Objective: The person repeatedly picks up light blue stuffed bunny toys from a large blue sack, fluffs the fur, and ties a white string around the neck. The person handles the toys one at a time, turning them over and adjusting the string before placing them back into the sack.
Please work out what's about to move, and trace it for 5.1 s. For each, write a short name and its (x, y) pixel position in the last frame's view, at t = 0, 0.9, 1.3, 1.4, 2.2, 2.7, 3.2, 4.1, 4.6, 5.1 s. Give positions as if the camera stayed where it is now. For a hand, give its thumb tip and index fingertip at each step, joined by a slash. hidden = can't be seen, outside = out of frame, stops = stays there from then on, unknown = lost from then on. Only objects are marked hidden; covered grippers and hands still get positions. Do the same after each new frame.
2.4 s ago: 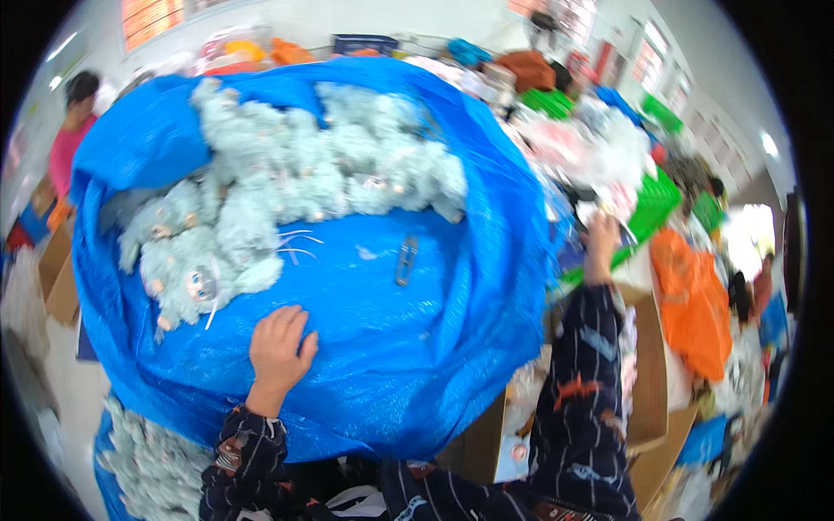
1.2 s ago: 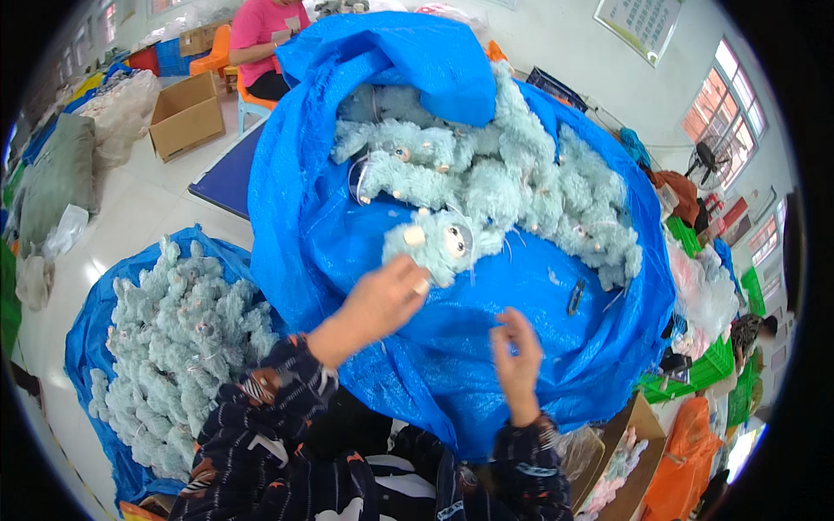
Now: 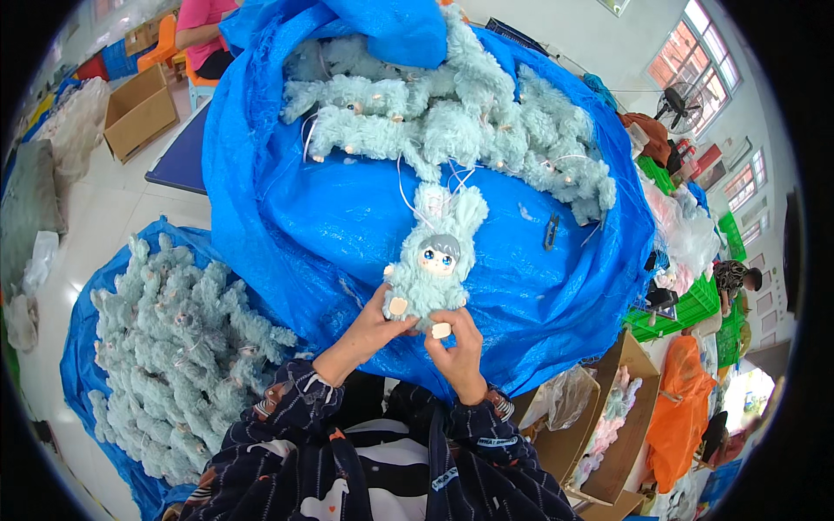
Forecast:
light blue plush bunny: (434, 260) (422, 324) (218, 298) (143, 316) hidden hidden hidden hidden hidden hidden
light blue plush bunny: (369, 135) (369, 135) (369, 135) (369, 135) (437, 278) (402, 309) (404, 337) (388, 293) (317, 275) (83, 331)
left hand: (415, 317)/(405, 281) (408, 369)/(404, 324) (228, 346)/(225, 319) (166, 356)/(166, 333) (402, 302)/(406, 249) (417, 341)/(407, 309) (399, 322)/(404, 318) (395, 343)/(392, 314) (346, 326)/(349, 314) (93, 360)/(94, 325)
right hand: (430, 333)/(436, 318) (434, 309)/(434, 291) (407, 220)/(411, 208) (417, 186)/(429, 171) (481, 322)/(484, 300) (479, 305)/(484, 293) (420, 317)/(419, 304) (421, 331)/(418, 322) (361, 349)/(368, 338) (456, 179)/(461, 171)

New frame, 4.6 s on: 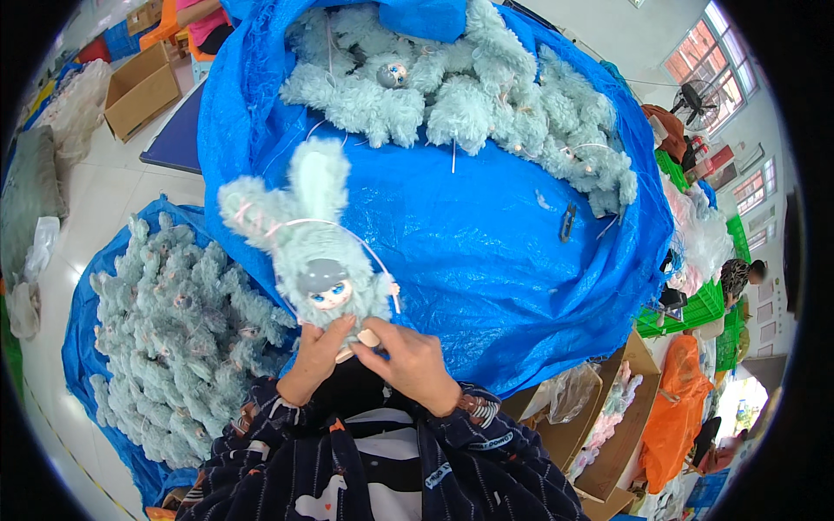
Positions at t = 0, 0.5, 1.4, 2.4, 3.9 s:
light blue plush bunny: (319, 260) (77, 325) hidden hidden hidden
light blue plush bunny: (460, 112) (460, 112) (424, 272) (419, 335) (408, 289)
left hand: (350, 315)/(353, 302) (88, 353)/(89, 315) (405, 305)/(419, 278) (406, 329)/(412, 321) (401, 344)/(406, 317)
right hand: (365, 341)/(373, 330) (474, 161)/(479, 152) (423, 361)/(409, 343) (438, 324)/(433, 314) (442, 304)/(441, 286)

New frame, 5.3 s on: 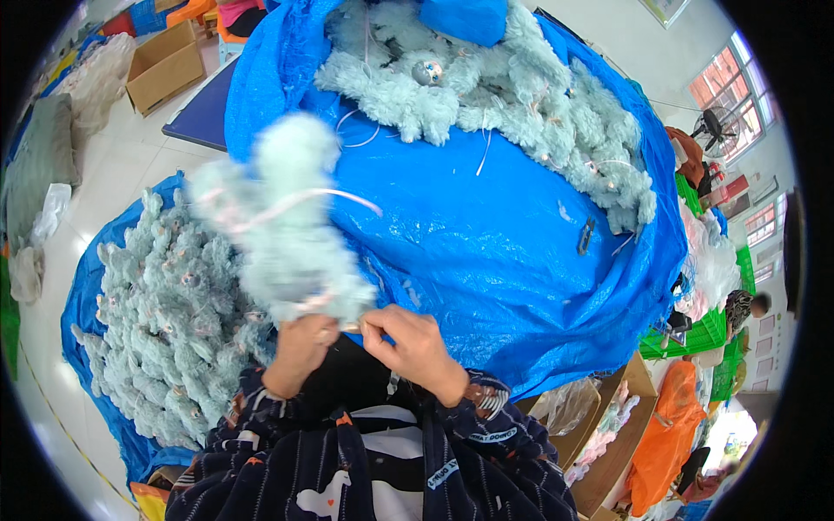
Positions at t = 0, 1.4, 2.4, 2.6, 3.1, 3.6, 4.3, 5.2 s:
light blue plush bunny: (391, 99) (429, 294) (430, 300) (428, 281) (422, 272) (408, 267) (179, 244) hidden
light blue plush bunny: (618, 186) (618, 186) (618, 186) (618, 186) (618, 186) (618, 186) (618, 186) (600, 242)
left hand: (334, 328)/(332, 324) (407, 330)/(425, 305) (423, 342)/(429, 325) (419, 327)/(422, 309) (409, 324)/(410, 291) (405, 336)/(413, 293) (194, 297)/(197, 270) (426, 282)/(439, 267)
right hand: (371, 327)/(372, 316) (482, 352)/(473, 346) (497, 314)/(496, 292) (449, 334)/(459, 319) (462, 333)/(463, 316) (423, 347)/(434, 333) (458, 323)/(453, 305) (556, 273)/(559, 269)

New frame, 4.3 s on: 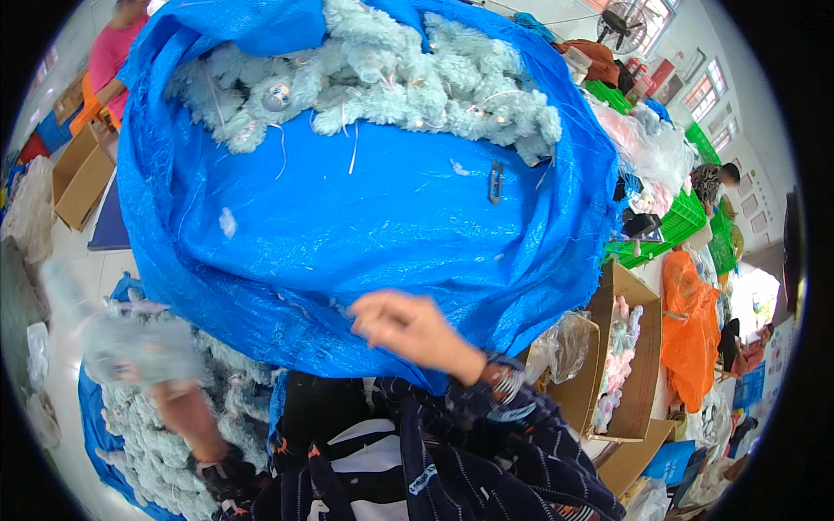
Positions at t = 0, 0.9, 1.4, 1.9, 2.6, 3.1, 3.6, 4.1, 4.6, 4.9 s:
light blue plush bunny: (521, 120) (498, 183) (336, 290) (367, 342) (357, 284) (337, 279) (331, 274) (337, 278) (330, 267) (295, 293)
left hand: (159, 385)/(152, 361) (328, 299)/(341, 278) (315, 304)/(340, 292) (322, 378)/(297, 338) (357, 345)/(357, 311) (354, 327)/(362, 313) (343, 319)/(352, 304) (332, 319)/(344, 311) (332, 335)/(301, 293) (280, 315)/(297, 291)
right hand: (365, 329)/(357, 312) (462, 235)/(462, 230) (392, 371)/(377, 361) (373, 344)/(375, 333) (403, 301)/(395, 284) (389, 300)/(374, 298) (369, 349)/(375, 344) (368, 332)/(373, 316) (359, 337)/(354, 326) (359, 367)/(355, 350)

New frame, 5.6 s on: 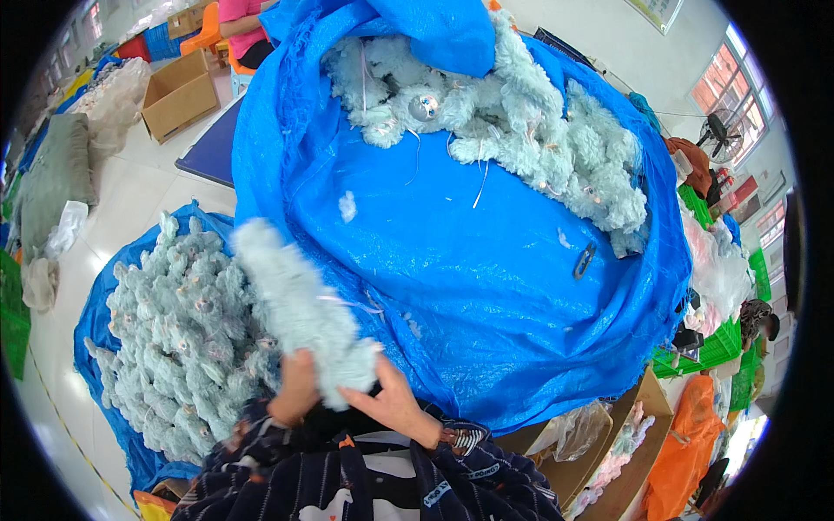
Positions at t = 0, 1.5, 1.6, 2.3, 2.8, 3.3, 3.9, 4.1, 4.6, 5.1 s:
light blue plush bunny: hidden (355, 101) (355, 101) (336, 121) (358, 145) (383, 130) (383, 130) (383, 130) (359, 159) (387, 172)
large blue woven sack: (459, 211) (459, 211) (459, 211) (459, 211) (459, 211) (459, 211) (455, 201) (480, 210) (452, 215) (452, 215)
left hand: (308, 348)/(319, 335) (297, 175)/(293, 164) (317, 167)/(316, 151) (313, 90)/(310, 69) (329, 126)/(322, 120) (420, 58)/(411, 36) (380, 83)/(372, 87) (374, 21)/(364, 21) (339, 133)/(321, 117) (417, 200)/(388, 152)
right hand: (344, 390)/(358, 349) (493, 264)/(502, 244) (495, 255)/(507, 232) (483, 233)/(497, 214) (482, 226)/(493, 217) (481, 229)/(490, 224) (477, 223)/(481, 221) (483, 225)/(486, 224) (486, 225)/(490, 222) (476, 234)/(492, 213)

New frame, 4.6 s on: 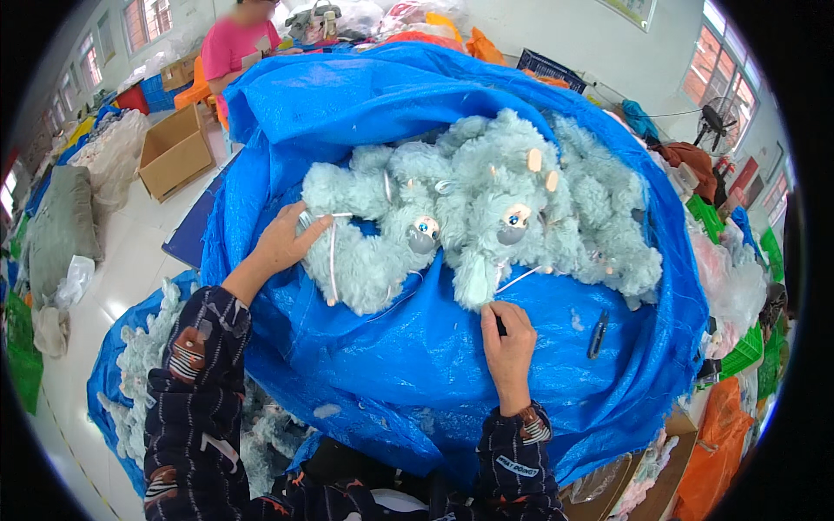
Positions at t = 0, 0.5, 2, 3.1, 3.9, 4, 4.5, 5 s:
light blue plush bunny: (502, 211) (502, 211) (432, 410) (421, 426) (416, 400) (412, 402) (421, 395) (417, 394)
light blue plush bunny: (345, 250) (373, 271) (379, 241) stops
left hand: (322, 222)/(303, 201) (409, 297)/(374, 243) (408, 452)/(423, 417) (411, 450)/(421, 422) (419, 431)/(428, 406) (418, 432)/(427, 407) (414, 436)/(425, 412) (415, 422)/(426, 413)
right hand: (486, 313)/(491, 308) (474, 327)/(491, 304) (455, 431)/(430, 427) (463, 390)/(460, 383) (448, 428)/(453, 419) (443, 428)/(448, 425) (464, 417)/(448, 411) (446, 440)/(445, 441)

